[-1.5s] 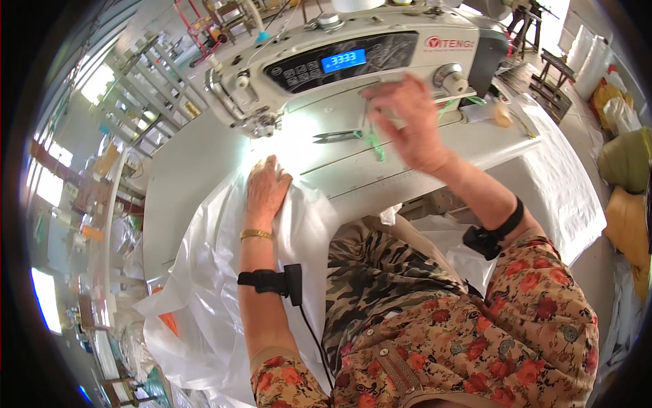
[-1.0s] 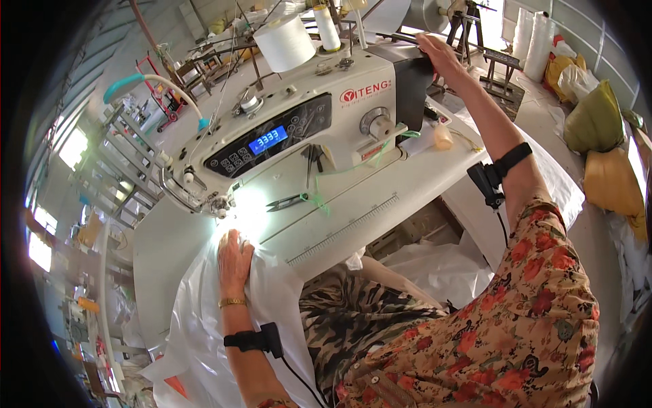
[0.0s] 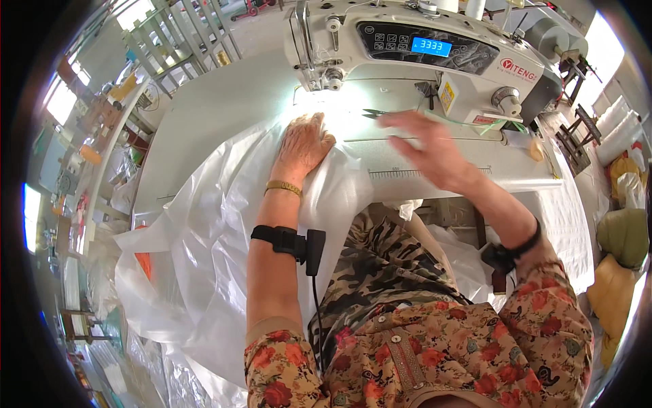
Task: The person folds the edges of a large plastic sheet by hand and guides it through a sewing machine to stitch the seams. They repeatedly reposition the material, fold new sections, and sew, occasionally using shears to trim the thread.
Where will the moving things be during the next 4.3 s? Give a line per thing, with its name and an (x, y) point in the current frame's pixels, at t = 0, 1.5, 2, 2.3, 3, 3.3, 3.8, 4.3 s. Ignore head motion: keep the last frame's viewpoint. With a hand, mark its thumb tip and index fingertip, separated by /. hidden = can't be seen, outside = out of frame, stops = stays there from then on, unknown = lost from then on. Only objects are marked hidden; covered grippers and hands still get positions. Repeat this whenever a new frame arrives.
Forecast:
large white plastic sheet: (219, 235) (230, 226) (223, 239) (232, 225) (255, 219) (257, 221) (250, 217) (249, 213)
white sewing thread: hidden hidden (285, 74) (289, 57) (270, 62) (286, 64) (272, 56) (283, 55)
left hand: (326, 135)/(319, 118) (327, 146)/(320, 132) (280, 65)/(282, 66) (284, 47)/(285, 59) (258, 51)/(258, 62) (287, 57)/(282, 71) (277, 51)/(273, 57) (287, 53)/(275, 53)
right hand: (405, 136)/(398, 122) (334, 138)/(332, 130) (338, 142)/(335, 135) (337, 144)/(333, 135) (328, 147)/(328, 138) stops

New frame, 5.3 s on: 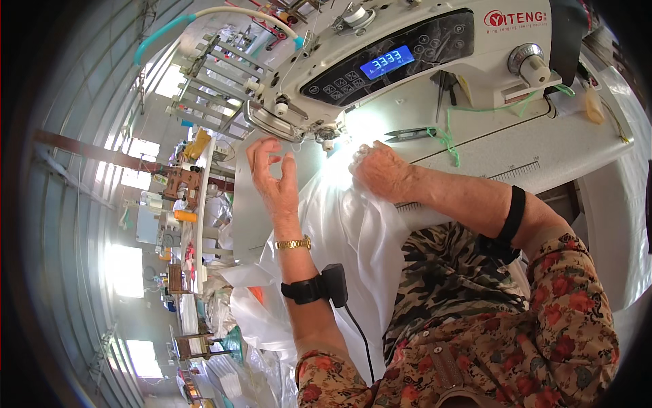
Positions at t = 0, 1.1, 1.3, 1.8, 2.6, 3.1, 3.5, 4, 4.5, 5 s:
white sewing thread: (280, 148) (303, 188) (315, 196) (401, 240) (318, 251) (369, 295) (397, 282) (395, 289) (337, 295) (271, 175)
left hand: (282, 153)/(275, 145) (284, 214)/(284, 220) (319, 231)/(317, 236) (408, 280)/(408, 267) (375, 345)/(374, 346) (370, 314)/(366, 316) (392, 288)/(394, 287) (393, 294)/(396, 293) (331, 295)/(328, 296) (272, 183)/(270, 182)
right hand: (365, 179)/(365, 173) (366, 179)/(365, 171) (358, 173)/(359, 165) (388, 216)/(387, 220) (448, 358)/(456, 358) (374, 315)/(380, 310) (396, 287)/(404, 277) (395, 293)/(403, 286) (384, 192)/(394, 193) (375, 129)/(369, 122)

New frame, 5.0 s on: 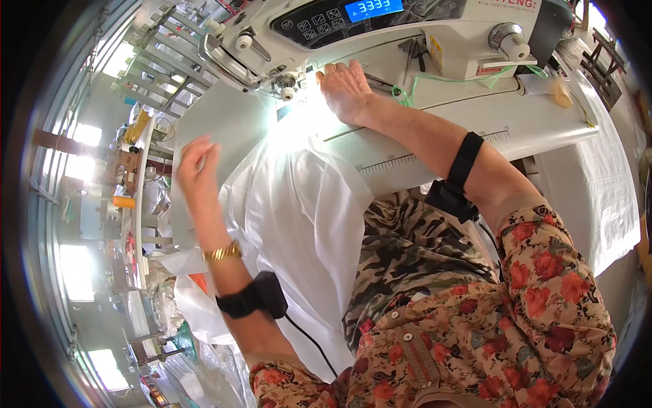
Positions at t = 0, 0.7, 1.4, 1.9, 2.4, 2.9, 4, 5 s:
white sewing thread: (216, 138) (266, 114) (261, 111) stops
left hand: (216, 147)/(214, 145) (278, 113)/(277, 111) (274, 105)/(275, 103) (271, 103)/(273, 102) (276, 103)/(276, 103) (276, 102)/(278, 102) (290, 116)/(290, 109) (285, 118)/(282, 115)
right hand: (333, 93)/(327, 87) (335, 98)/(320, 77) (330, 97)/(319, 81) (328, 101)/(317, 81) (328, 96)/(319, 78) (305, 95)/(300, 83) (300, 113)/(311, 97) (311, 99)/(316, 88)

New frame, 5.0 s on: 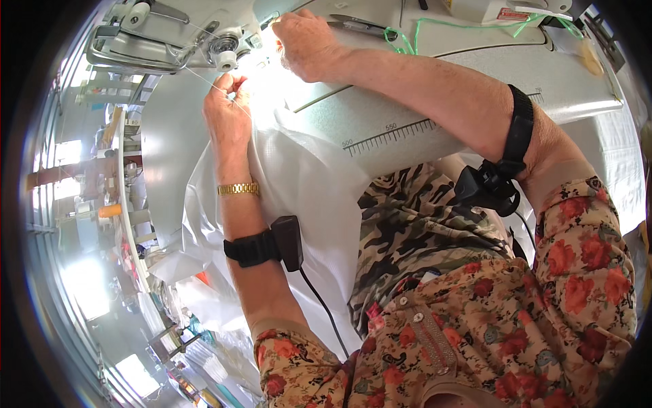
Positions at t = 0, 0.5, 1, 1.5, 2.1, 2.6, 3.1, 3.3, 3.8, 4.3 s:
left hand: (248, 85)/(244, 82) (244, 81)/(241, 77) (257, 81)/(252, 81) (242, 84)/(241, 78) (246, 80)/(242, 75) (247, 78)/(245, 74) (245, 79)/(245, 76) (246, 78)/(245, 75) (250, 76)/(247, 72) (258, 74)/(253, 70)
right hand: (276, 57)/(282, 42) (279, 56)/(287, 44) (267, 77)/(274, 53) (279, 54)/(285, 42) (287, 52)/(286, 37) (284, 51)/(285, 38) (283, 52)/(284, 38) (283, 53)/(284, 39) (283, 52)/(285, 39) (274, 66)/(279, 53)

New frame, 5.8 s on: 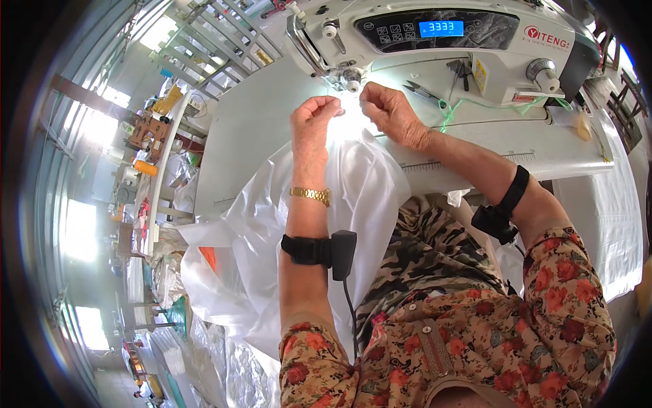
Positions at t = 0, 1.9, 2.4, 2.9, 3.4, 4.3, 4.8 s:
left hand: (338, 102)/(338, 100) (371, 143)/(359, 126) (365, 146)/(357, 128) (363, 138)/(355, 124) (362, 135)/(355, 129) (360, 143)/(356, 135) (358, 143)/(355, 133)
right hand: (360, 108)/(363, 108) (382, 121)/(387, 115) (385, 123)/(392, 120) (384, 117)/(387, 108) (376, 95)/(379, 79) (364, 84)/(370, 76) (365, 91)/(377, 87)

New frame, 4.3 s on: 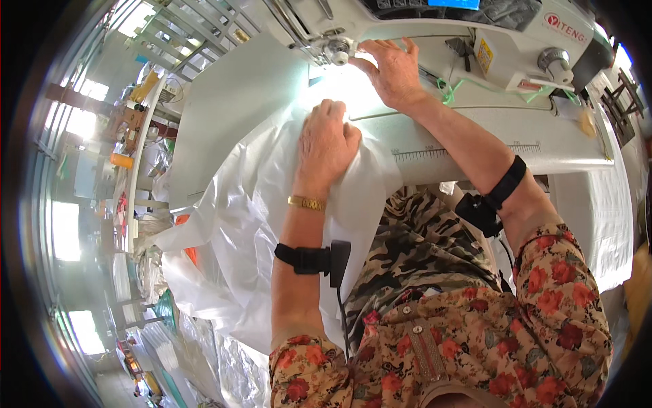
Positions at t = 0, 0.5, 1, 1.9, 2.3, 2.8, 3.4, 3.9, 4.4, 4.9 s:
large white plastic sheet: (255, 219) (249, 223) (253, 223) (268, 216) (277, 223) (278, 233) (296, 257) (305, 239) (302, 241) (301, 245)
left hand: (347, 127)/(342, 117) (345, 126)/(341, 116) (350, 119)/(344, 109) (375, 244)/(350, 211) (335, 294)/(333, 294) (255, 315)/(260, 318) (310, 297)/(297, 289) (309, 274)/(306, 274) (364, 282)/(365, 276) (352, 273)/(355, 277)
right hand: (352, 61)/(359, 52) (353, 69)/(366, 65) (367, 69)/(369, 61) (378, 83)/(381, 71) (403, 200)/(404, 191) (371, 220)/(374, 216) (424, 234)/(421, 223) (363, 259)/(366, 260) (373, 310)/(378, 300) (404, 263)/(403, 250)

